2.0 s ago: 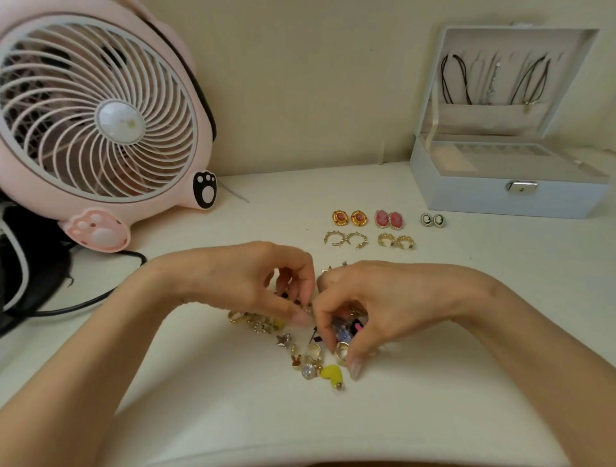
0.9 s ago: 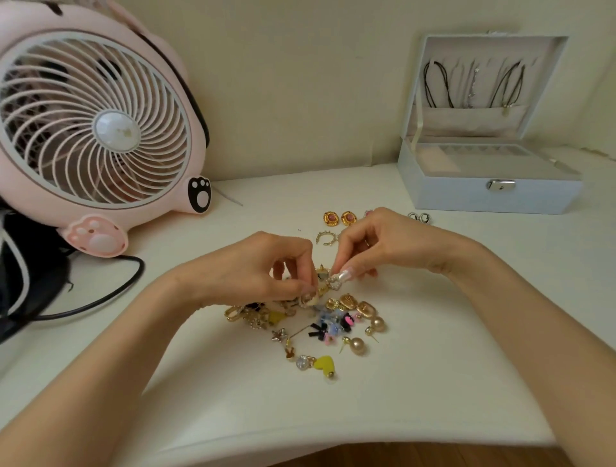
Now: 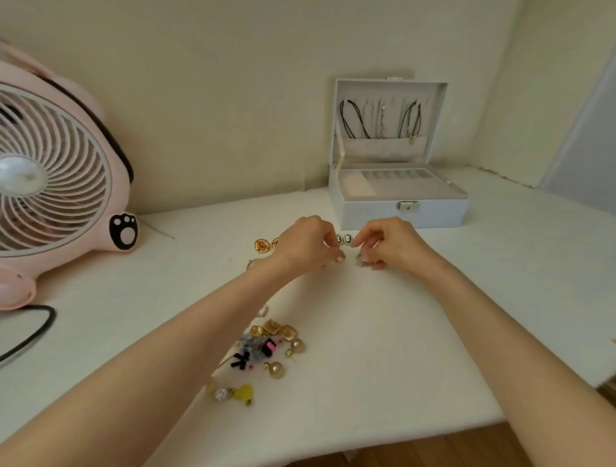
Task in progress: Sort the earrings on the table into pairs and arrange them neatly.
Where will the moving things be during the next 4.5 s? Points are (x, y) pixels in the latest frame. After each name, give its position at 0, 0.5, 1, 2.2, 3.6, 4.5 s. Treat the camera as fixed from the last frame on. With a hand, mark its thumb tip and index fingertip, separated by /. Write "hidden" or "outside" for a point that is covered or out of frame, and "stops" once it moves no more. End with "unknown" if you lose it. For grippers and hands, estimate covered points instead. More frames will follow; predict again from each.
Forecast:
left hand: (345, 254)/(335, 249) (346, 249)/(337, 246) (348, 258)/(341, 249) (184, 353)/(213, 302) (192, 347)/(205, 310) (144, 347)/(159, 331)
right hand: (366, 260)/(356, 250) (354, 265)/(354, 247) (355, 255)/(352, 247) (284, 352)/(266, 294) (270, 355)/(242, 312) (228, 337)/(212, 308)

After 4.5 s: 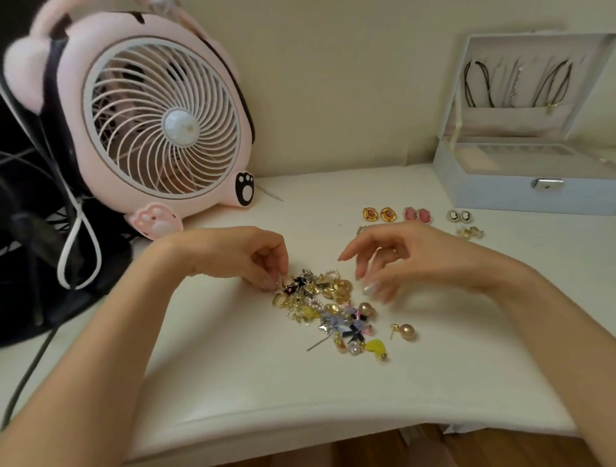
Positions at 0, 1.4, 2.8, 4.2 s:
black flower dangle earring: hidden (274, 244) (305, 245) (308, 244)
left hand: (272, 290)/(286, 278) (280, 240)/(286, 238) (311, 225)/(311, 229) (315, 235)/(315, 231)
right hand: (362, 291)/(344, 262) (291, 274)/(294, 266) (327, 235)/(319, 229) (326, 236)/(317, 234)

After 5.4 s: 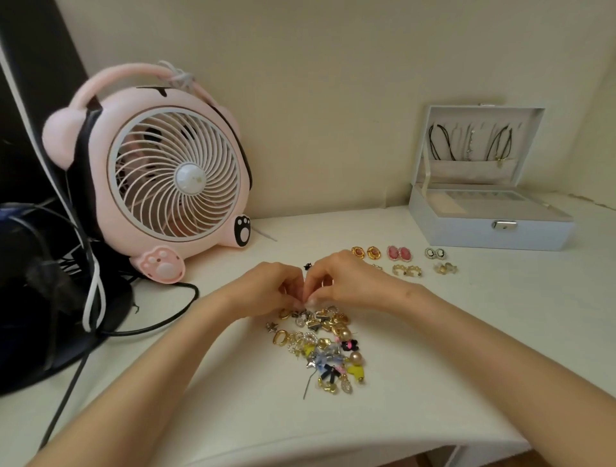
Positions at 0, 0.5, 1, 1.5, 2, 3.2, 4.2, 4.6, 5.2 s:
gold oval hoop earring: (285, 314) (279, 312) (294, 307) (344, 285) (383, 298) (374, 292) stops
gold oval hoop earring: (280, 338) (280, 338) (280, 338) (288, 326) (358, 296) (362, 291) stops
yellow heart earring: (356, 371) (356, 371) (356, 371) (356, 371) (356, 371) (356, 371) (353, 365) (345, 362) (360, 328)
yellow heart earring: (308, 350) (308, 350) (308, 350) (308, 350) (308, 350) (308, 350) (308, 350) (310, 349) (306, 327)
left hand: (305, 307)/(302, 300) (278, 292)/(277, 287) (282, 316)/(279, 303) (292, 338)/(291, 324) (365, 287)/(358, 286) (337, 274)/(333, 264) (302, 346)/(314, 335) (314, 358)/(318, 342) (296, 333)/(302, 331)
right hand: (304, 304)/(302, 304) (283, 308)/(275, 306) (291, 315)/(296, 304) (342, 287)/(341, 283) (380, 297)/(376, 290) (354, 283)/(357, 273) (350, 373)/(341, 360) (343, 364)/(338, 355) (355, 318)/(361, 324)

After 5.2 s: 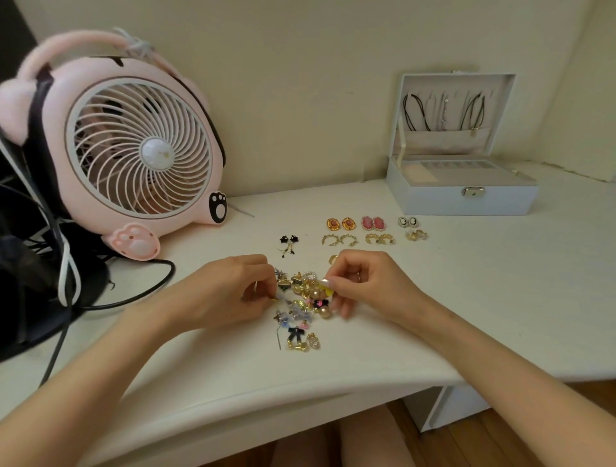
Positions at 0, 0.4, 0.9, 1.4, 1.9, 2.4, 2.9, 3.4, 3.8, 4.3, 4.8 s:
yellow heart earring: (328, 291) (330, 287) (373, 259) (385, 265) stops
yellow heart earring: (276, 292) (272, 278) (348, 254) (371, 256) (369, 258) stops
left hand: (269, 299)/(274, 297) (269, 277)/(270, 276) (343, 251)/(342, 250) (370, 256)/(367, 251) (371, 259)/(368, 251) (367, 258)/(368, 251) (370, 260)/(371, 257) (350, 240)/(351, 240) (285, 264)/(285, 260) (285, 284)/(282, 274) (300, 299)/(293, 288)
right hand: (324, 282)/(330, 288) (327, 280)/(336, 280) (375, 255)/(378, 250) (385, 261)/(384, 257) (381, 253)/(380, 247) (381, 254)/(381, 249) (377, 254)/(377, 247) (387, 238)/(383, 238) (323, 273)/(317, 273) (311, 276)/(300, 274) (298, 279)/(288, 280)

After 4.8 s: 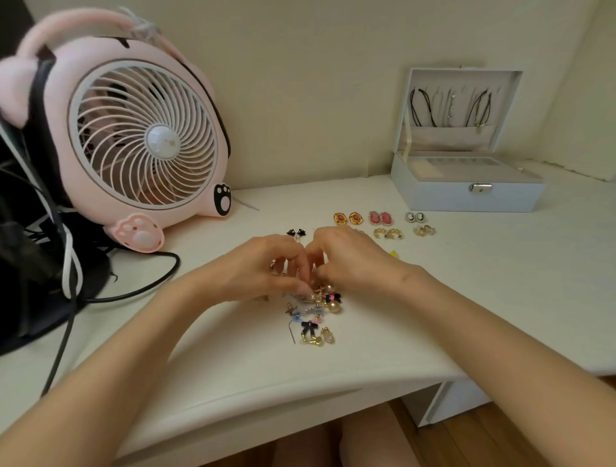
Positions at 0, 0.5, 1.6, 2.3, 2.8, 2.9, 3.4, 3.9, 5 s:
pink sparkly earring: hidden hidden (324, 252) (300, 257) (300, 270) (300, 273) (300, 287) stops
pink sparkly earring: hidden hidden (298, 249) hidden hidden hidden hidden (280, 286) (280, 286)
left hand: (313, 293)/(305, 281) (289, 281)/(293, 276) (295, 249)/(293, 244) (293, 250)/(299, 248) (294, 257)/(296, 256) (294, 270)/(292, 265) (300, 288)/(299, 279) (295, 261)/(294, 261) (283, 242)/(276, 243)
right hand: (309, 273)/(298, 274) (294, 261)/(299, 263) (323, 246)/(314, 241) (303, 260)/(300, 250) (302, 269)/(303, 260) (298, 281)/(298, 273) (305, 280)/(302, 275) (306, 307)/(305, 303) (312, 355)/(305, 334)

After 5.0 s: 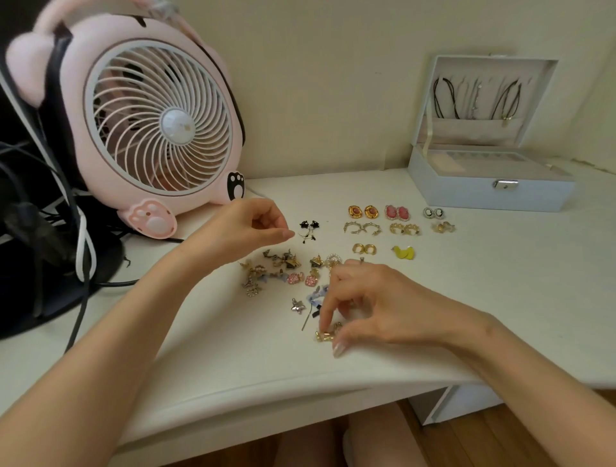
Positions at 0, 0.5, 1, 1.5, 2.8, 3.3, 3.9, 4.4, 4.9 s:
small gold stud earring: (323, 336) (311, 306) (298, 276) (308, 219) (266, 199) (252, 189) (262, 187) (415, 253) (447, 268)
small gold stud earring: (245, 265) (245, 265) (245, 265) (245, 265) (245, 265) (245, 265) (283, 231) (451, 258) (460, 268)
left hand: (297, 233)/(290, 234) (337, 346)/(320, 323) (298, 278)/(296, 277) (311, 217)/(309, 222) (273, 203)/(279, 191) (248, 177)/(252, 179) (256, 177)/(263, 173) (419, 244)/(419, 246) (449, 265)/(449, 261)
right hand: (324, 350)/(318, 329) (326, 338)/(326, 331) (359, 279)/(352, 274) (348, 312)/(343, 304) (339, 259)/(332, 261) (257, 247)/(236, 251) (274, 231)/(287, 231) (443, 254)/(450, 255) (458, 261)/(460, 260)

